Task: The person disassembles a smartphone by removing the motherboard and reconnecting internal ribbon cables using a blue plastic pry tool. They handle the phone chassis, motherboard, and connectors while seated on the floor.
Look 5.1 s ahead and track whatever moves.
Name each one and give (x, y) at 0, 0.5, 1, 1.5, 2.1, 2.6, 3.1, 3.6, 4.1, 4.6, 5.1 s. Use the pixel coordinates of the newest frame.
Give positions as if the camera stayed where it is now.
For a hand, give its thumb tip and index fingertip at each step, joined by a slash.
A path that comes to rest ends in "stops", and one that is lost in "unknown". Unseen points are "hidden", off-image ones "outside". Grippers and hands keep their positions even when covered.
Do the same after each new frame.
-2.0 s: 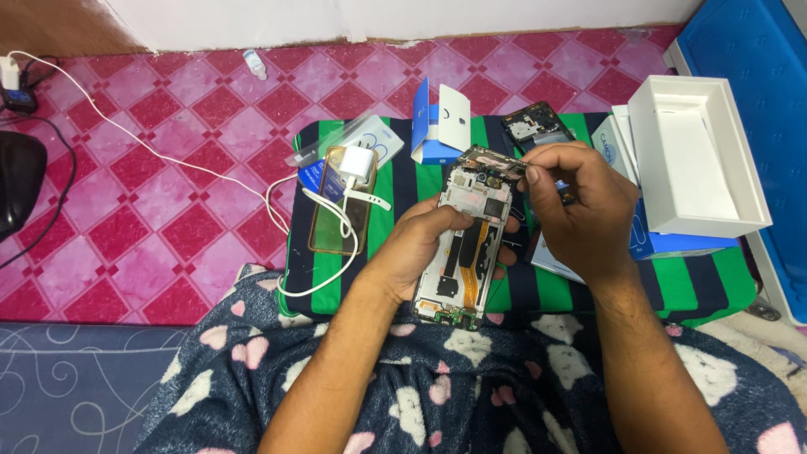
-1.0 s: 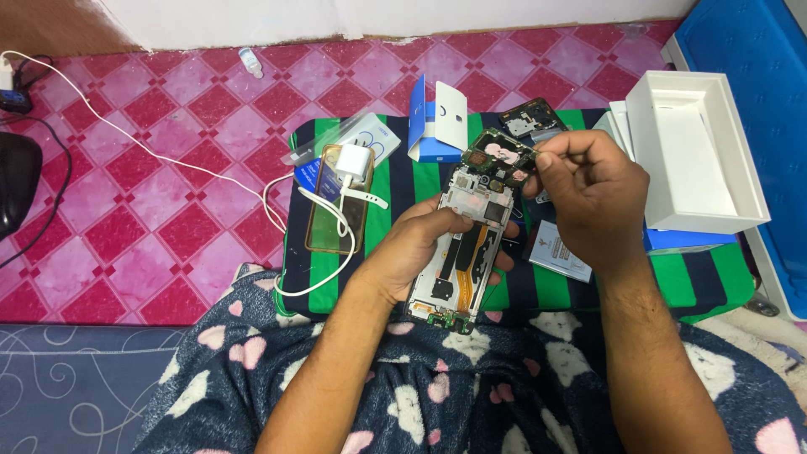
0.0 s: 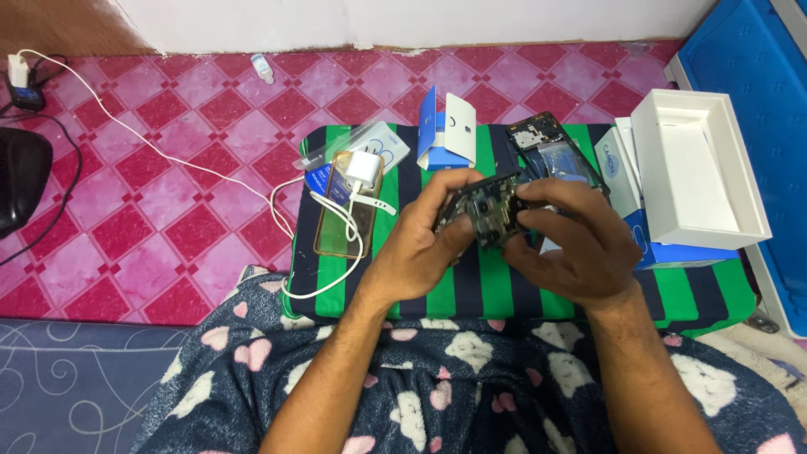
opened smartphone chassis: (464, 208) (469, 216) (472, 213) (467, 262) (488, 286) (484, 281) (483, 280) (480, 274) (464, 238) (454, 225) (468, 224)
phone motherboard: (497, 212) (503, 231) (501, 234) (519, 182) (530, 178) (526, 186) (517, 199) (511, 199) (471, 160) (455, 149) (464, 144)
left hand: (475, 221)/(479, 185) (485, 235)/(484, 186) (483, 239)/(487, 190) (458, 207)/(506, 190) (474, 196)/(543, 240) (471, 201)/(534, 228) (465, 202)/(533, 229) (457, 199)/(522, 229) (422, 172)/(500, 170) (406, 164)/(483, 165) (409, 169)/(487, 159)
right hand: (503, 228)/(527, 215) (507, 233)/(543, 230) (516, 224)/(541, 242) (565, 180)/(583, 172) (570, 165)/(562, 164) (565, 164)/(546, 167) (543, 187)/(513, 192) (539, 186)/(509, 192) (546, 166)/(514, 177) (519, 184)/(505, 172) (520, 187)/(507, 173)

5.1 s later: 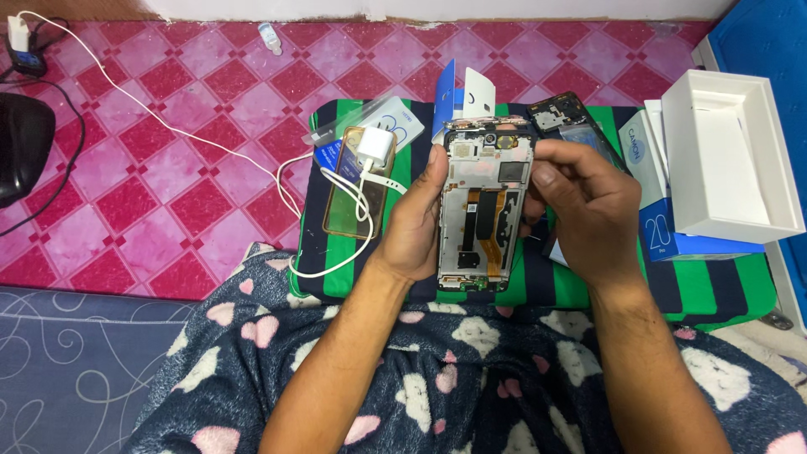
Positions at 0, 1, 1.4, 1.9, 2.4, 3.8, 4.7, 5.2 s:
opened smartphone chassis: (484, 208) (497, 223) (501, 225) (506, 231) stops
phone motherboard: (485, 122) (503, 125) (508, 125) (525, 137) (535, 145) (526, 142) stops
left hand: (425, 148)/(509, 140) (440, 157)/(504, 165) (446, 162)/(528, 162) (465, 169)/(544, 187) (476, 178)/(536, 189) (472, 179)/(526, 188) (474, 179)/(530, 189) (479, 184)/(530, 182)
right hand: (541, 171)/(528, 155) (559, 181)/(547, 182) (567, 187)/(555, 186) (568, 170)/(563, 198) (561, 171)/(558, 203) (526, 191)/(535, 185) (529, 196)/(534, 191) (531, 198)/(530, 183)

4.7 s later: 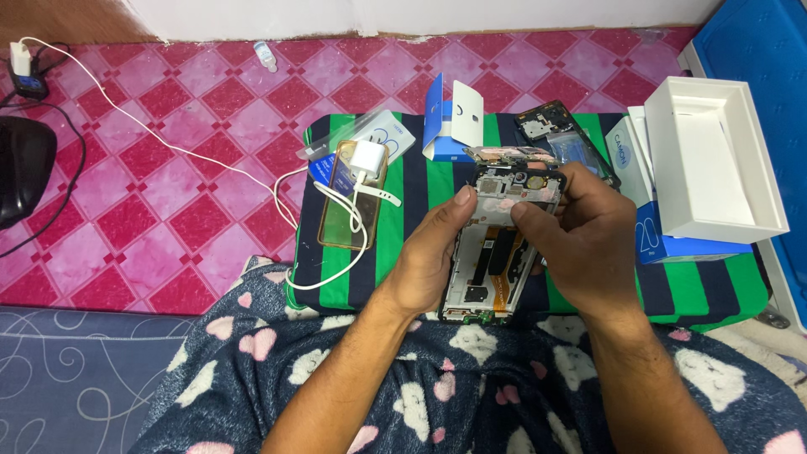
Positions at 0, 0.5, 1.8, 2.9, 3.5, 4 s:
opened smartphone chassis: (494, 242) (494, 244) (487, 238) (491, 237) (488, 230) (487, 226)
phone motherboard: (512, 155) (510, 157) (493, 144) (495, 144) (487, 136) (485, 136)
left hand: (462, 191)/(518, 198) (466, 195)/(518, 191) (437, 171)/(522, 169) (439, 182)/(523, 186) (446, 179)/(518, 183) (457, 204)/(515, 165)
right hand: (518, 205)/(522, 200) (519, 207)/(518, 192) (570, 171)/(557, 190) (558, 184)/(548, 185) (550, 180)/(541, 177) (544, 184)/(535, 168)

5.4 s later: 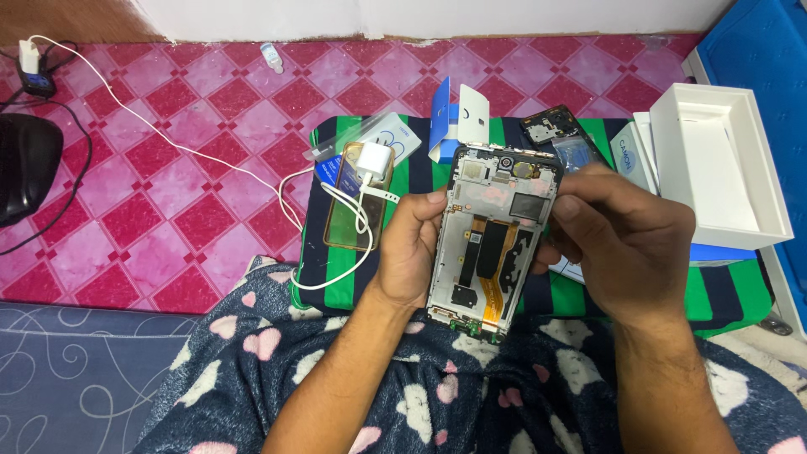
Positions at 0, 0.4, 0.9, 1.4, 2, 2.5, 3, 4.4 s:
opened smartphone chassis: (490, 243) (485, 254) (472, 253) (437, 237) (424, 221) (438, 204) (444, 204) (450, 207)
phone motherboard: (507, 149) (504, 158) (493, 157) (465, 137) (424, 124) (439, 100) (444, 96) (459, 98)
left hand: (435, 192)/(520, 189) (497, 231)/(504, 182) (509, 246)/(487, 173) (417, 206)/(491, 151) (399, 178)/(440, 155) (388, 164)/(460, 135) (385, 165)/(478, 132) (431, 168)/(455, 138)
right hand: (564, 201)/(546, 196) (546, 207)/(537, 211) (520, 219)/(509, 211) (457, 319)/(452, 269) (451, 321)/(448, 233) (451, 310)/(463, 216) (454, 307)/(475, 210) (474, 299)/(464, 213)

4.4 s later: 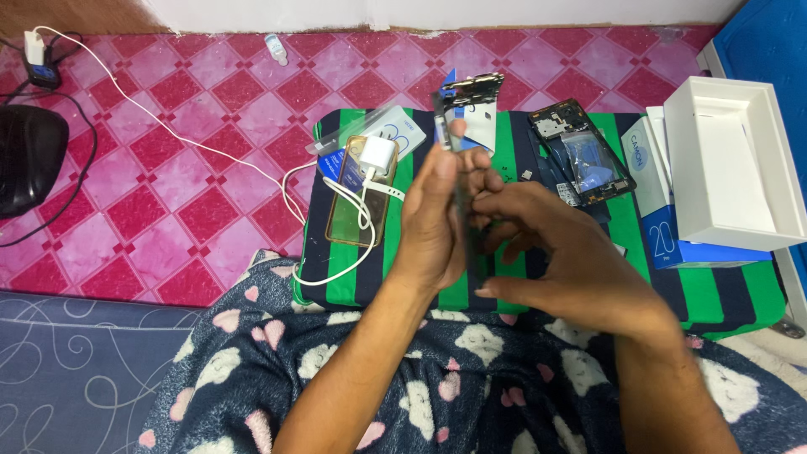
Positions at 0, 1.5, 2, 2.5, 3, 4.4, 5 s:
opened smartphone chassis: (459, 202) (494, 137) (499, 131) (470, 124) (449, 115) (475, 133) (475, 144)
phone motherboard: (470, 90) (461, 27) (464, 9) (444, 14) hidden (449, 34) (462, 52)
left hand: (440, 161)/(465, 131) (457, 231)/(493, 118) (457, 246)/(499, 114) (441, 230)/(475, 108) (431, 234)/(456, 100) (445, 235)/(468, 125) (476, 213)/(469, 135)
right hand: (482, 296)/(473, 208) (505, 257)/(495, 239) (506, 259)/(492, 232) (478, 237)/(480, 232) (482, 229)/(477, 216) (500, 216)/(502, 203) (498, 203)/(510, 196)

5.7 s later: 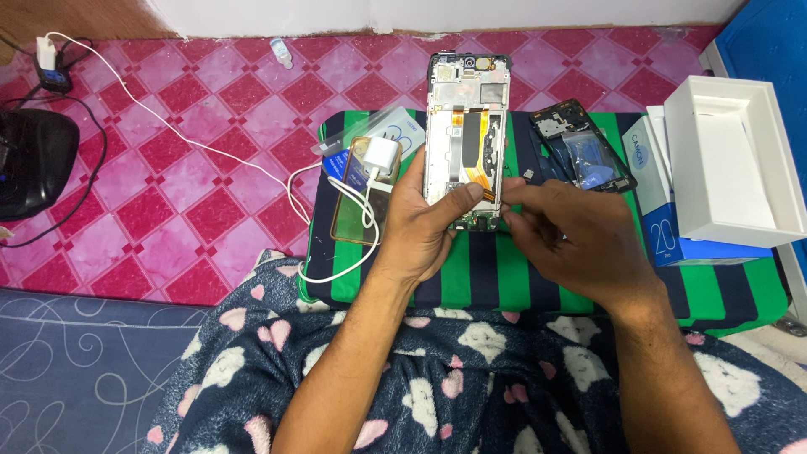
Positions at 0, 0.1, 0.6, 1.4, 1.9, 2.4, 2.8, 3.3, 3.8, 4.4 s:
opened smartphone chassis: (465, 143) (467, 144) (469, 144) (478, 151) (478, 150) (481, 150) (433, 130) (445, 150) stops
phone motherboard: (451, 54) (452, 54) (448, 57) (458, 67) (456, 66) (463, 65) (446, 74) (427, 84) (427, 91) hidden
left hand: (477, 189)/(470, 134) (480, 187)/(470, 133) (478, 189)/(473, 135) (472, 214)/(468, 138) (470, 212)/(468, 137) (471, 213)/(470, 135) (431, 190)/(429, 112) (444, 197)/(445, 136) stops
right hand: (504, 219)/(507, 196) (505, 218)/(507, 199) (501, 226)/(497, 213) (505, 221)/(519, 218) (500, 230)/(512, 219) (507, 223)/(514, 219) (587, 157)/(576, 177) (546, 183)/(549, 180) (539, 197)/(540, 191) (499, 235)/(511, 230)

